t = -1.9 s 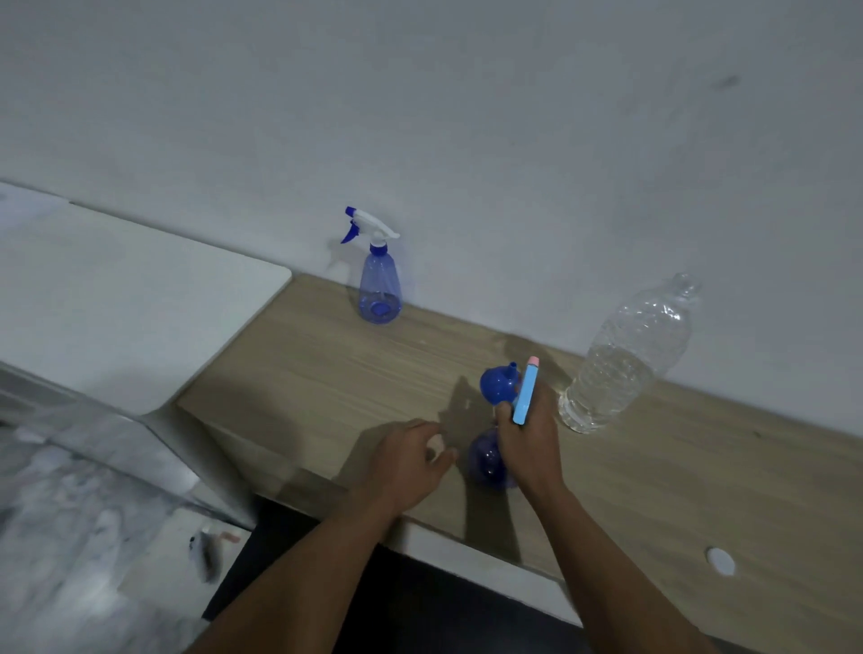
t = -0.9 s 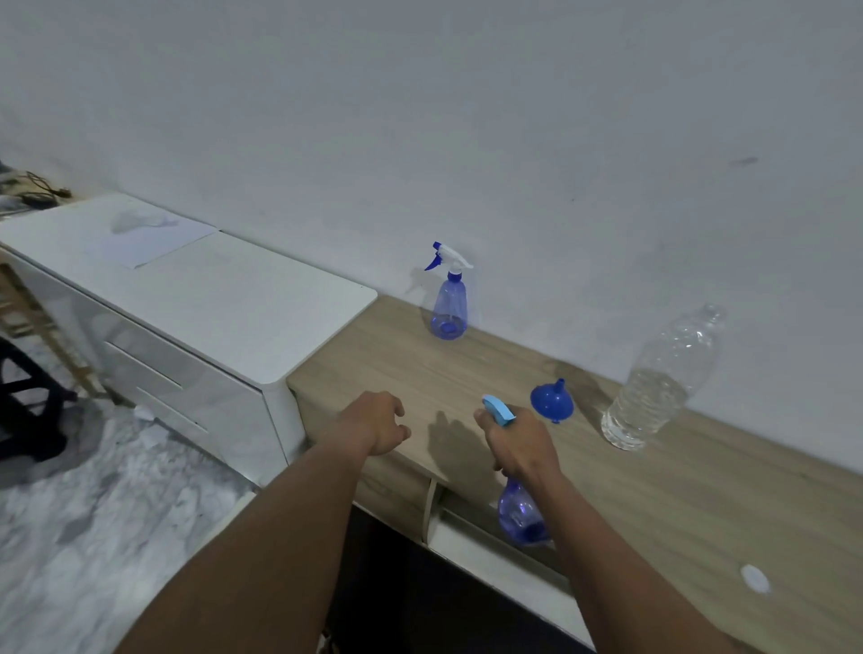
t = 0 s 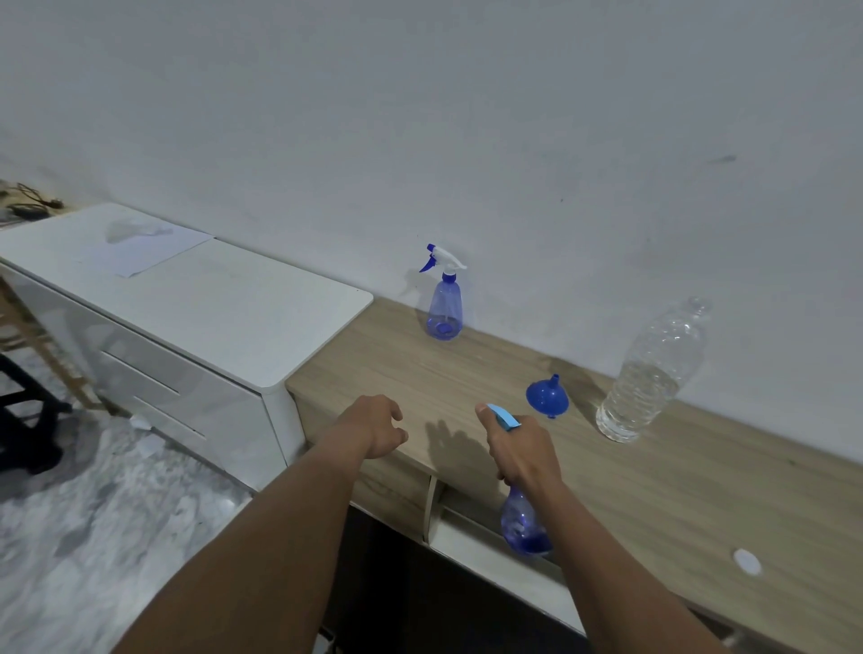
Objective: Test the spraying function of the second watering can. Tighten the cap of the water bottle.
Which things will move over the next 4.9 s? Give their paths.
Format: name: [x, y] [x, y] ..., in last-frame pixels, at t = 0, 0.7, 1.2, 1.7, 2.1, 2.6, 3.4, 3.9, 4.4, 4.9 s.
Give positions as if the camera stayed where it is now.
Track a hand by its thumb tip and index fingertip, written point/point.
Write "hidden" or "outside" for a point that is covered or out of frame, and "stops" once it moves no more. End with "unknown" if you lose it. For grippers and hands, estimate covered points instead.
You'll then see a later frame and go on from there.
round purple spray bottle with light blue and pink nozzle: [520, 502] [515, 494] [512, 445] [492, 346] [492, 337] stops
white bottle cap: [747, 561] [747, 561] [747, 561] [747, 561] [747, 561] [747, 561] hidden hidden [721, 292] [709, 301]
left hand: [406, 430]/[397, 414] [400, 426]/[392, 411] [419, 397]/[414, 382] [481, 369]/[493, 350] [486, 347]/[492, 343] [479, 347]/[483, 334] [657, 391]/[623, 334] [668, 395]/[636, 353] [677, 384]/[648, 350] [680, 381]/[648, 351]
right hand: [481, 404]/[497, 445] [475, 392]/[493, 436] [497, 378]/[503, 386] [501, 317]/[498, 310] [502, 313]/[499, 304] [514, 314]/[531, 296] [709, 515]/[724, 498] [749, 515]/[757, 516] [722, 298]/[710, 284] [689, 301]/[709, 307]

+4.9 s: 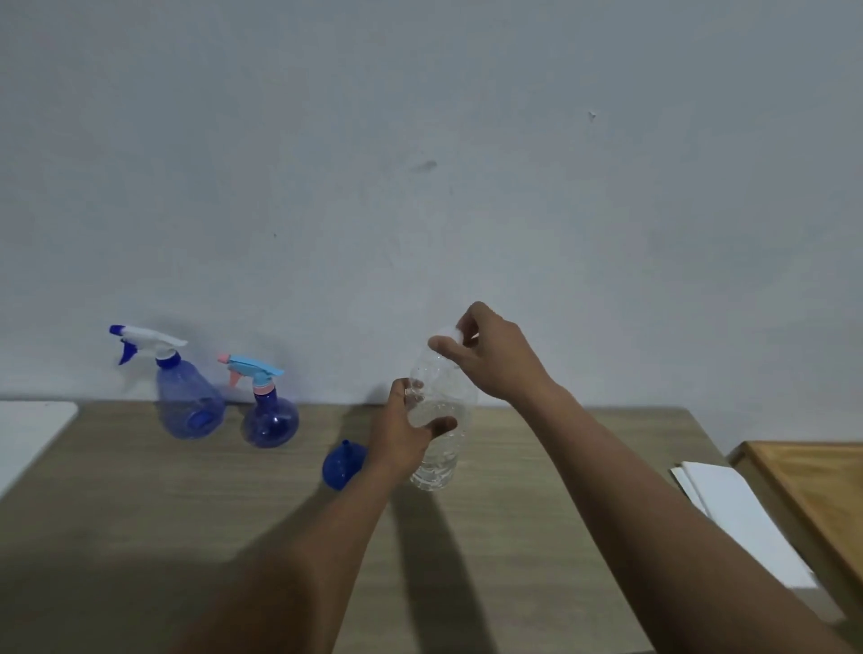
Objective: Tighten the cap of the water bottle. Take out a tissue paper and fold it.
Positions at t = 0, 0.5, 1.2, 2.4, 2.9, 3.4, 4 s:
blue funnel: [343, 464] [343, 464] [343, 464] [346, 424] [339, 417] [321, 423] hidden
clear plastic water bottle: [441, 410] [438, 408] [436, 409] [420, 378] [416, 374] [415, 388] [415, 388]
white bottle cap: [452, 334] [451, 333] [450, 337] [431, 311] [422, 303] [417, 308] hidden
left hand: [460, 419]/[424, 390] [461, 419]/[425, 389] [457, 429]/[421, 393] [351, 442]/[338, 416] [342, 434]/[336, 413] [467, 448]/[478, 429] [699, 490]/[705, 475]
right hand: [434, 339]/[458, 336] [443, 337]/[445, 331] [434, 334]/[452, 339] [403, 394]/[435, 371] [400, 403]/[443, 372] [535, 479]/[565, 477] [795, 563]/[818, 599]

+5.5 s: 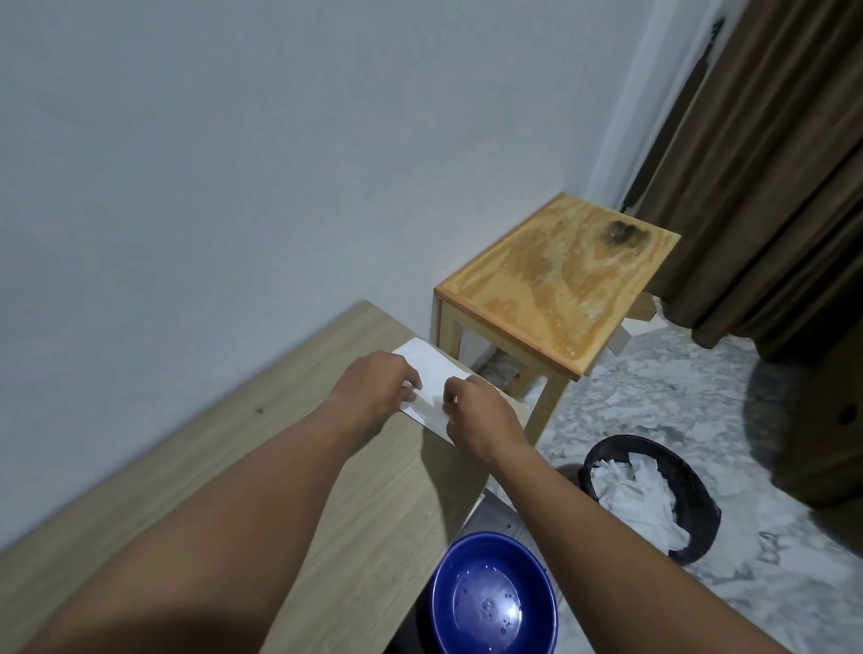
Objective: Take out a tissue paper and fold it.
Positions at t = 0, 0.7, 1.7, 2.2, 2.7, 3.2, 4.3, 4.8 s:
white tissue sheet: [431, 382] [436, 380] [444, 356] [437, 338] [449, 325] [441, 284] [1, 603] outside
left hand: [409, 389]/[417, 380] [417, 351]/[420, 346] [416, 264]/[422, 267] [400, 261]/[408, 260] [410, 247]/[418, 248] [410, 238]/[419, 241] outside unknown
right hand: [452, 404]/[446, 402] [468, 369]/[463, 379] [509, 295]/[517, 319] [506, 297]/[513, 308] [510, 267]/[511, 295] [507, 258]/[507, 292] [45, 531]/[26, 527] outside

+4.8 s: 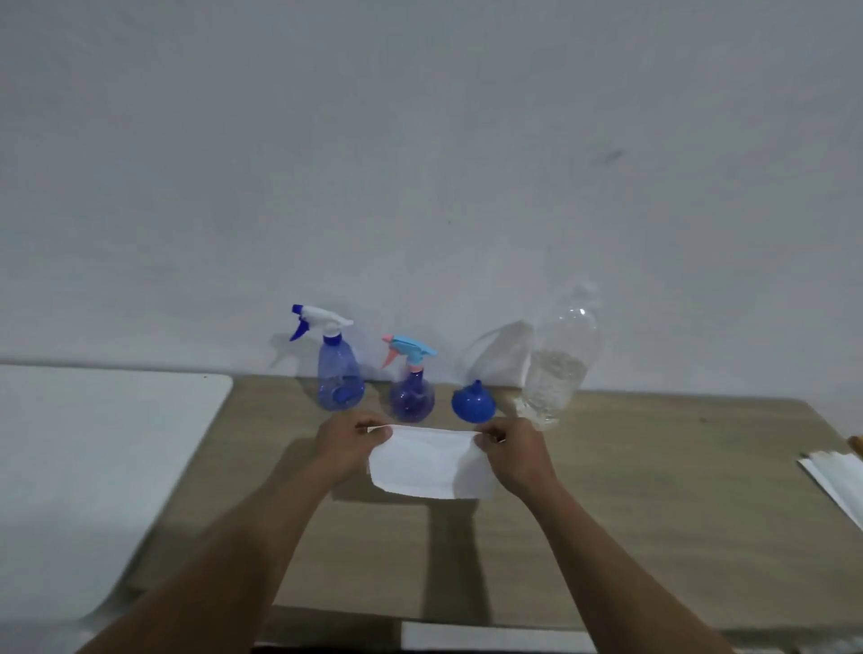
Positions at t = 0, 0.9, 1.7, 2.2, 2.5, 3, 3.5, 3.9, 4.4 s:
white tissue sheet: [431, 461] [322, 470] [385, 466] [534, 473] [580, 484] [516, 513] [339, 483] [280, 527] [416, 571]
left hand: [388, 435]/[390, 432] [290, 469]/[294, 460] [369, 463]/[368, 433] [525, 473]/[508, 441] [567, 488]/[552, 452] [506, 513]/[496, 472] [322, 484]/[323, 451] [261, 533]/[265, 491] [411, 576]/[395, 525]
right hand: [483, 439]/[476, 439] [334, 470]/[347, 440] [389, 478]/[406, 437] [553, 481]/[547, 447] [604, 493]/[592, 458] [531, 524]/[535, 485] [342, 498]/[359, 452] [285, 549]/[303, 498] [427, 590]/[439, 554]

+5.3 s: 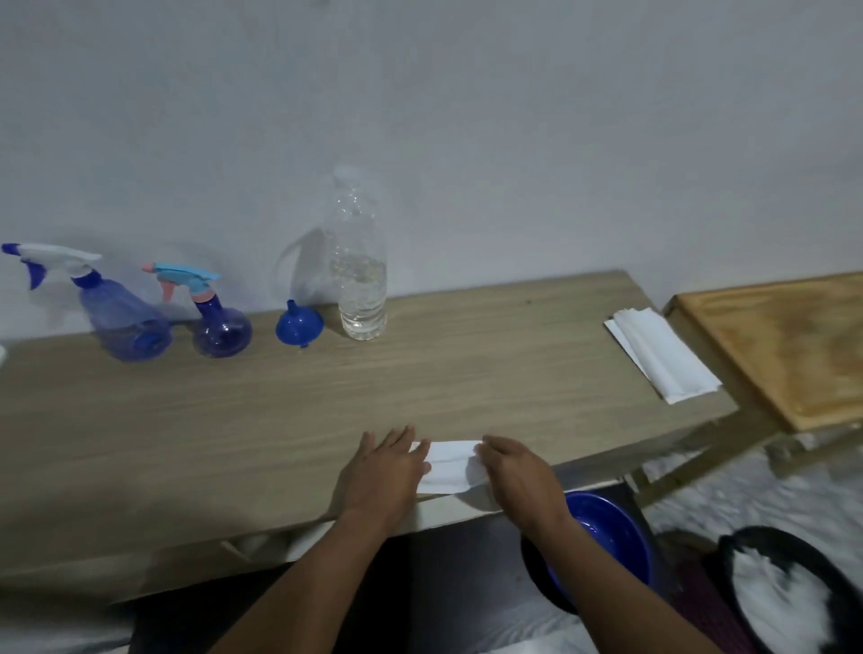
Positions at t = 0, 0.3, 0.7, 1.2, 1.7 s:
white tissue sheet: [449, 467] [463, 474] [614, 492] outside outside
left hand: [422, 459]/[426, 432] [437, 453]/[442, 454] [582, 451]/[596, 455] outside outside
right hand: [495, 476]/[480, 445] [507, 469]/[496, 466] [673, 515]/[659, 507] outside outside

